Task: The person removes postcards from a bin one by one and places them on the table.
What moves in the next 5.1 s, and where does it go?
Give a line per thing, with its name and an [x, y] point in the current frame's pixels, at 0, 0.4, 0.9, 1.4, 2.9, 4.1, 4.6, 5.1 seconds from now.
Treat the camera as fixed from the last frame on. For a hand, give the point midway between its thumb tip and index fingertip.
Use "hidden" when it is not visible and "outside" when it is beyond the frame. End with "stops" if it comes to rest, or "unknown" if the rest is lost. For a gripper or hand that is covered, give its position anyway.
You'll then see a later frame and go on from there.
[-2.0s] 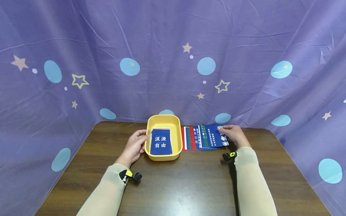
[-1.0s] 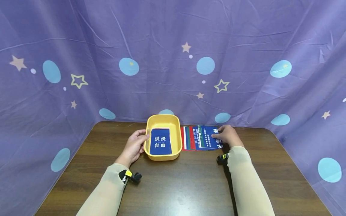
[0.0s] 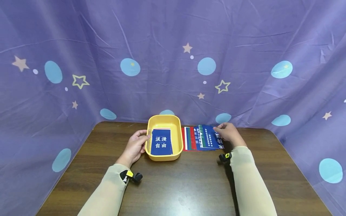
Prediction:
blue postcard with four large characters (浪漫自由): [161, 142] [161, 142] [161, 142] [161, 142] [197, 124] [216, 134] [215, 135] [214, 137]
right hand: [211, 130] [196, 125] [163, 122] [157, 134] [195, 117] [216, 129] [215, 131] [215, 133]

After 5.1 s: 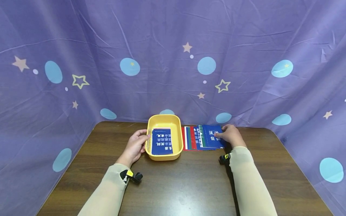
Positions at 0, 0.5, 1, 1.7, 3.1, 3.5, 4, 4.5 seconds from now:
blue postcard with dense rows of white characters: [162, 142] [162, 142] [162, 142] [162, 142] [162, 142] [162, 142] [165, 133] [196, 124]
right hand: [215, 133] [215, 133] [216, 132] [216, 131] [157, 131] [159, 135] [164, 124] [194, 115]

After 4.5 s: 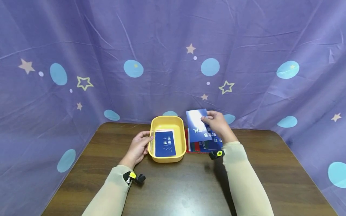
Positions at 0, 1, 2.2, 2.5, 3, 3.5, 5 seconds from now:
blue postcard with dense rows of white characters: [200, 125] [222, 136] [220, 138] [220, 138] [219, 142] stops
blue postcard with small characters (一生温暖): [165, 144] [165, 144] [165, 144] [165, 144] [165, 144] [165, 144] [171, 133]
right hand: [198, 116] [220, 129] [222, 133] [217, 128] [199, 125] [166, 124] [170, 121]

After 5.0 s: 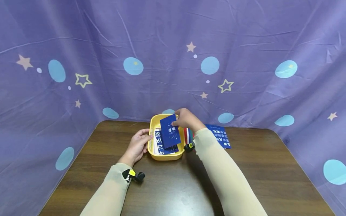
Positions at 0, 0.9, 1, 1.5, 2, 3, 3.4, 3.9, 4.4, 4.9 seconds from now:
blue postcard with small characters (一生温暖): [170, 131] [219, 127] [222, 128] [223, 133] [218, 136] [219, 136] [217, 136] [220, 137] [221, 137] [223, 137]
right hand: [169, 120] [218, 122] [221, 124] [222, 129] [222, 132] [222, 133] [222, 133] [223, 134] [224, 130] [199, 124]

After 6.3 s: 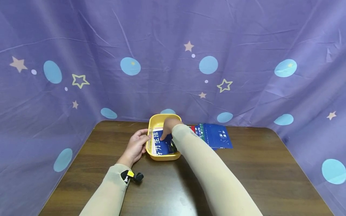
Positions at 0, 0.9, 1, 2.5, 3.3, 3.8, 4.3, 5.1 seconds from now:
blue postcard with a column of large characters (努力生活): [164, 142] [172, 126] [178, 123] [225, 134] [222, 136] stops
right hand: [160, 136] [172, 122] [178, 119] [224, 128] [224, 133] [224, 134] [224, 129] [183, 123]

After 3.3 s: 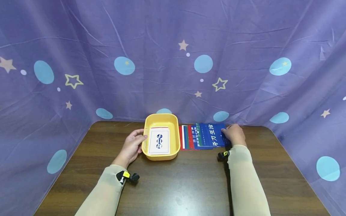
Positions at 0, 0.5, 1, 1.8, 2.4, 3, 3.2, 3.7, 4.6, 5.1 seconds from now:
white postcard with blue emblem and border: [159, 141] [159, 141] [159, 141] [159, 141] [159, 141] [160, 142] [159, 140] [164, 127] [211, 124] [222, 130]
right hand: [220, 132] [220, 133] [220, 128] [179, 123] [157, 129] [156, 136] [159, 134] [162, 120] [211, 118] [222, 122]

